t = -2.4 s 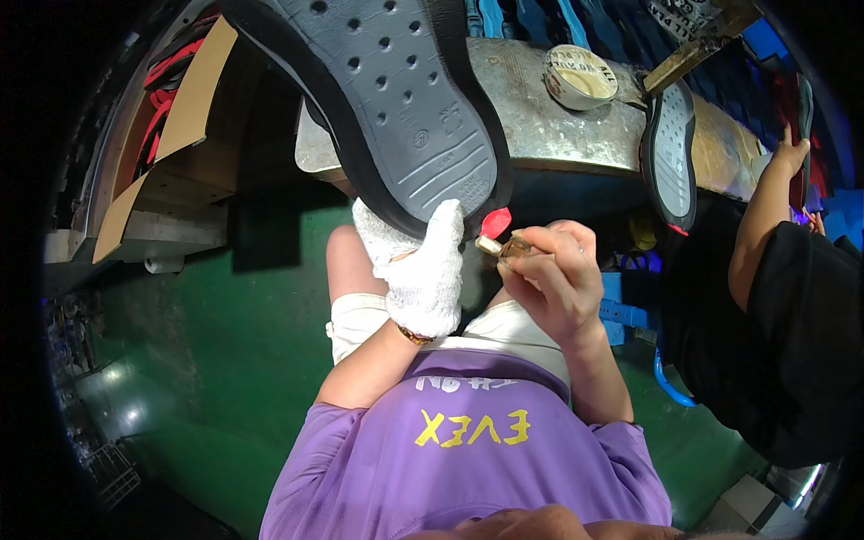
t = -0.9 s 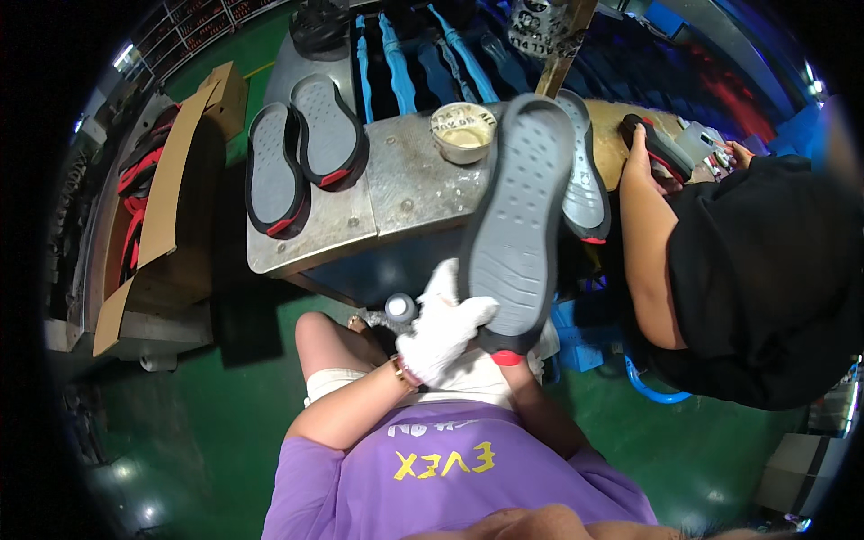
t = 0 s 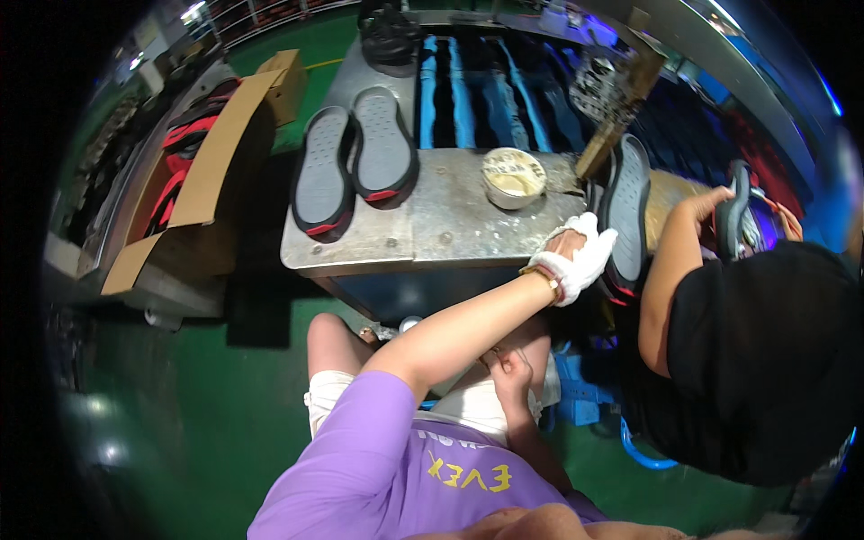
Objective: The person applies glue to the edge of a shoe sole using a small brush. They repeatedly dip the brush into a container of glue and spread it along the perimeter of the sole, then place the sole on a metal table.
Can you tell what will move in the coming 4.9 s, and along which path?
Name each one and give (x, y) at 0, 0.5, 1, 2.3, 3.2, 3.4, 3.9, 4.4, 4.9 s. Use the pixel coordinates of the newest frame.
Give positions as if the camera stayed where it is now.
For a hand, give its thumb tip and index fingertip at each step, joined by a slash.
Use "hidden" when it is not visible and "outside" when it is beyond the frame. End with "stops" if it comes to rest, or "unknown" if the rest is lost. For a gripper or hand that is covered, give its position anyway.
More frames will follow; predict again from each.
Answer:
small glue brush: (497, 354) (510, 287) (516, 180) (459, 292) (451, 293) (455, 291) (437, 310) (441, 320) (461, 301)
grey and black shoe sole with red tab: (383, 146) (386, 150) (387, 225) (313, 183) (349, 195) (348, 196) (350, 200) stops
left hand: (604, 231)/(589, 223) (387, 221)/(388, 208) (345, 299)/(335, 272) (378, 273)/(343, 248) (388, 292)/(362, 259) (390, 290)/(361, 262) (387, 297)/(353, 262) stops
right hand: (487, 354)/(495, 357) (521, 289)/(522, 288) (515, 182)/(523, 179) (467, 296)/(478, 293) (452, 302)/(461, 299) (457, 301)/(466, 298) (441, 320)/(444, 315) (445, 331)/(452, 327) (463, 308)/(474, 306)

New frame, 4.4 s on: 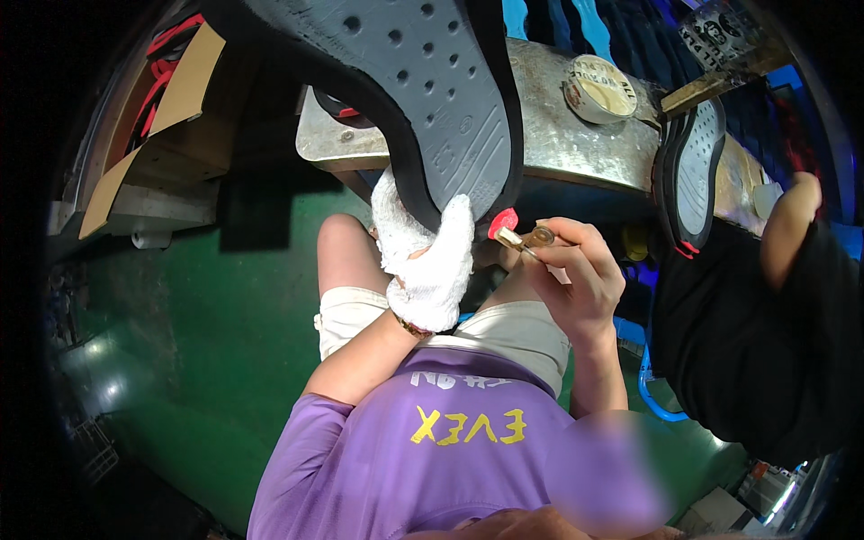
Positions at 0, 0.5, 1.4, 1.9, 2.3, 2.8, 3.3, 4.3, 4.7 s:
small glue brush: (524, 242) (546, 220) (541, 236) (530, 248) (527, 268) (548, 260) (562, 273) (516, 262) (523, 262)
grey and black shoe sole with red tab: (419, 74) (411, 76) (419, 81) (424, 78) (425, 76) (433, 79) (577, 94) (683, 175) (683, 175)
grey and black shoe sole with red tab: (337, 105) (337, 105) (337, 105) (337, 105) (337, 105) (337, 105) (337, 105) (361, 42) (328, 64)
left hand: (459, 203)/(413, 152) (461, 207)/(416, 157) (472, 219)/(456, 168) (473, 217)/(437, 162) (467, 219)/(420, 168) (483, 230)/(444, 173) (547, 217)/(516, 156) (355, 61)/(307, 63) (306, 89)/(308, 105)
right hand: (523, 255)/(540, 254) (546, 229)/(565, 230) (539, 248)/(556, 249) (526, 264)/(543, 260) (529, 282)/(542, 279) (544, 277)/(562, 276) (558, 278)/(562, 279) (527, 258)/(531, 262) (534, 256)/(536, 260)

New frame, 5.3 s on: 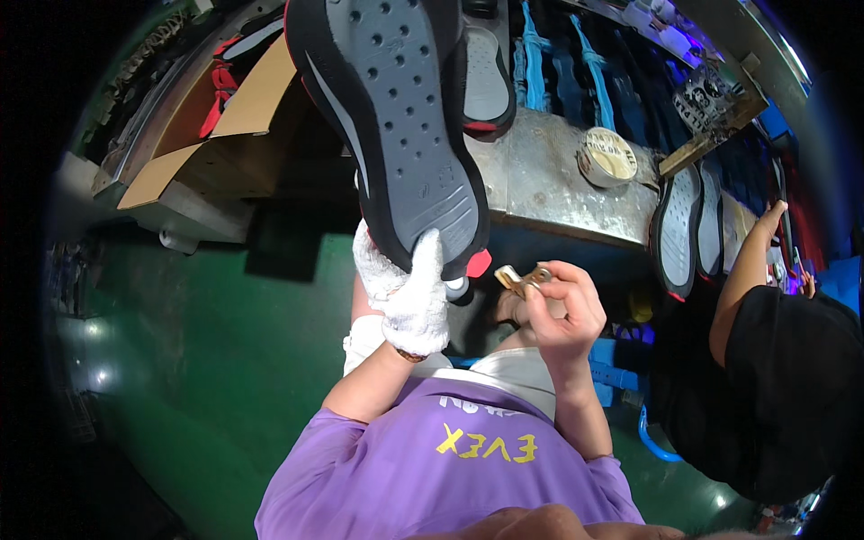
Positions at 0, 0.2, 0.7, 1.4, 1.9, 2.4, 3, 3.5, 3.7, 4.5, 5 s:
small glue brush: (521, 279) (504, 276) (517, 271) (496, 297) (514, 287) (524, 282) (509, 301) (535, 290) (533, 297) (518, 306) (529, 304)
grey and black shoe sole with red tab: (398, 121) (420, 133) (423, 141) (416, 152) (413, 154) (422, 154) (424, 153) (416, 157) (414, 157) (450, 158) (442, 164)
left hand: (434, 238)/(379, 207) (446, 250)/(393, 213) (450, 257)/(396, 217) (440, 255)/(391, 221) (442, 260)/(388, 228) (440, 260)/(386, 230) (442, 262)/(386, 229) (447, 264)/(389, 225) (443, 269)/(385, 233) (461, 285)/(406, 243) (465, 284)/(418, 237)
right hand: (529, 285)/(540, 288) (507, 285)/(520, 286) (518, 280)/(528, 282) (492, 313)/(503, 310) (513, 297)/(529, 295) (522, 291)/(537, 292) (505, 317)/(518, 317) (529, 303)/(544, 304) (527, 312)/(541, 311) (511, 321)/(526, 315) (526, 320)/(533, 320)

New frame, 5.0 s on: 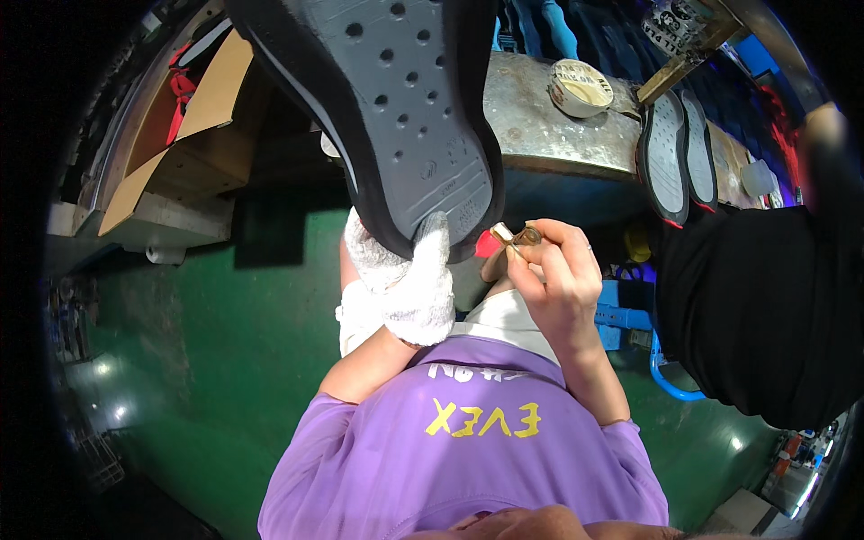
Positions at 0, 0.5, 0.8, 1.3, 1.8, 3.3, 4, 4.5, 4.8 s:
small glue brush: (516, 238) (503, 263) (525, 240) (499, 265) (515, 253) (501, 265) (507, 268) hidden hidden
grey and black shoe sole with red tab: (391, 92) (370, 95) (373, 97) (369, 96) (355, 104) (374, 93) (390, 117) (491, 126) (594, 200)
left hand: (441, 223)/(386, 182) (423, 221)/(357, 184) (422, 227)/(354, 190) (417, 222)/(359, 190) (421, 227)/(354, 187) (420, 218)/(375, 185) (401, 184)/(380, 152) (473, 213)/(449, 166) (545, 238)/(545, 201)
right hand: (515, 256)/(522, 253) (501, 278)/(516, 275) (526, 254)/(534, 254) (498, 284)/(509, 281) (510, 268)/(526, 266) (501, 282)/(516, 281) (515, 264)/(521, 269) (502, 261)/(509, 263) (494, 261)/(500, 247)

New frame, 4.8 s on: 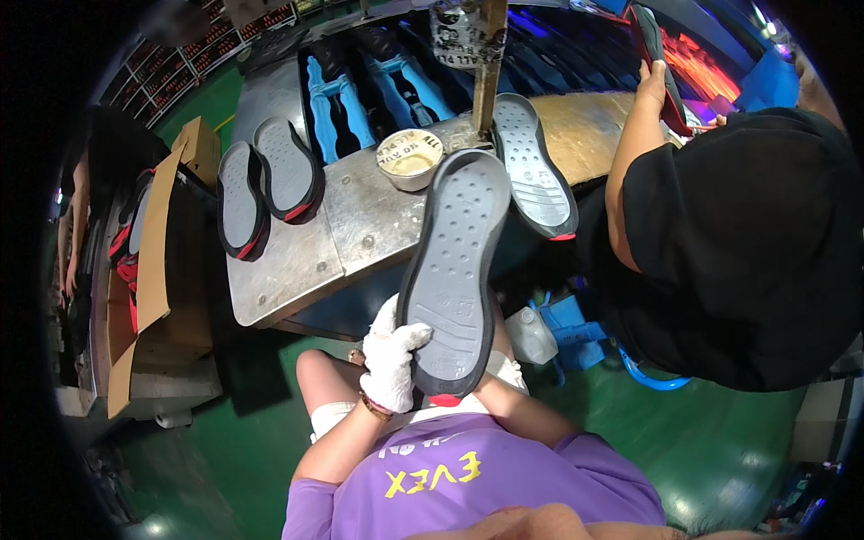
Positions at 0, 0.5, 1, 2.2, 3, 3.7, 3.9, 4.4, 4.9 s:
small glue brush: hidden hidden hidden (442, 247) (421, 160) (435, 143) (441, 155) (358, 308) (360, 303)
grey and black shoe sole with red tab: (454, 273) (503, 196) (525, 157) stops
grey and black shoe sole with red tab: (286, 169) (286, 169) (286, 169) (298, 245) (311, 240) (316, 237) (284, 242) (213, 262) (212, 277)
left hand: (424, 331)/(417, 293) (470, 234)/(473, 205) (527, 191)/(505, 155) (330, 338)/(321, 325) (290, 312)/(289, 298) (307, 273)/(314, 262) (316, 300)/(308, 271) (312, 316)/(302, 300) (315, 325)/(300, 307)
right hand: (425, 349)/(425, 334) (422, 349)/(428, 336) (428, 346)/(433, 339) (457, 247)/(459, 246) (422, 164)/(430, 161) (440, 138)/(450, 135) (447, 144)/(457, 145) (369, 315)/(366, 308) (369, 311)/(369, 305)

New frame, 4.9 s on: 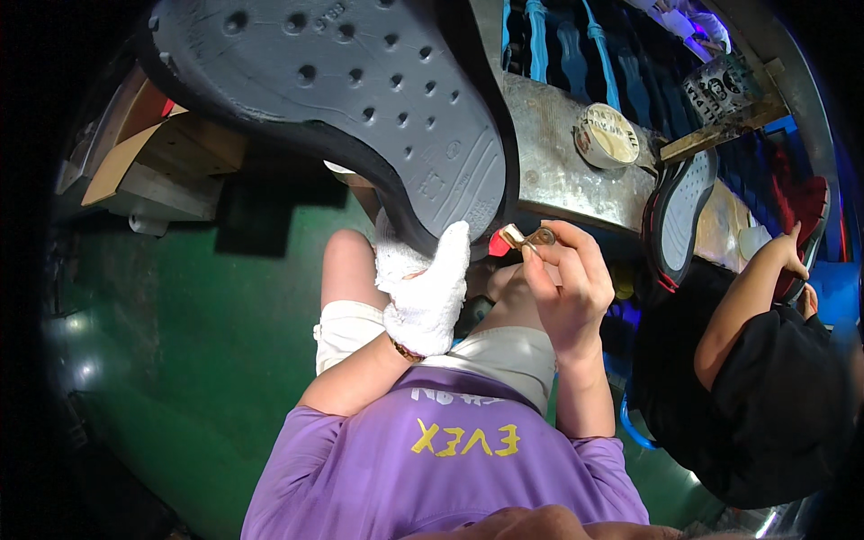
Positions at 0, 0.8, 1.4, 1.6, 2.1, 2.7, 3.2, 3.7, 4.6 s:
small glue brush: (527, 239) (515, 251) (530, 263) (540, 249) (539, 249) (524, 279) (525, 278) (523, 286) (551, 273)
grey and black shoe sole with red tab: (365, 92) (370, 97) (374, 101) (382, 103) (391, 101) (378, 105) (378, 104) (377, 103) (392, 107)
left hand: (473, 232)/(457, 200) (455, 229)/(452, 202) (465, 232)/(470, 206) (472, 234)/(480, 210) (463, 231)/(460, 200) (460, 235)/(462, 209) (468, 243)/(471, 216) (463, 242)/(449, 210) (464, 251)/(460, 227)
right hand: (527, 252)/(541, 249) (519, 266)/(531, 261) (529, 278)/(546, 274) (542, 259)/(556, 262) (538, 261)/(552, 262) (523, 292)/(539, 292) (523, 289)/(536, 295) (523, 300)/(534, 301) (547, 292)/(558, 292)

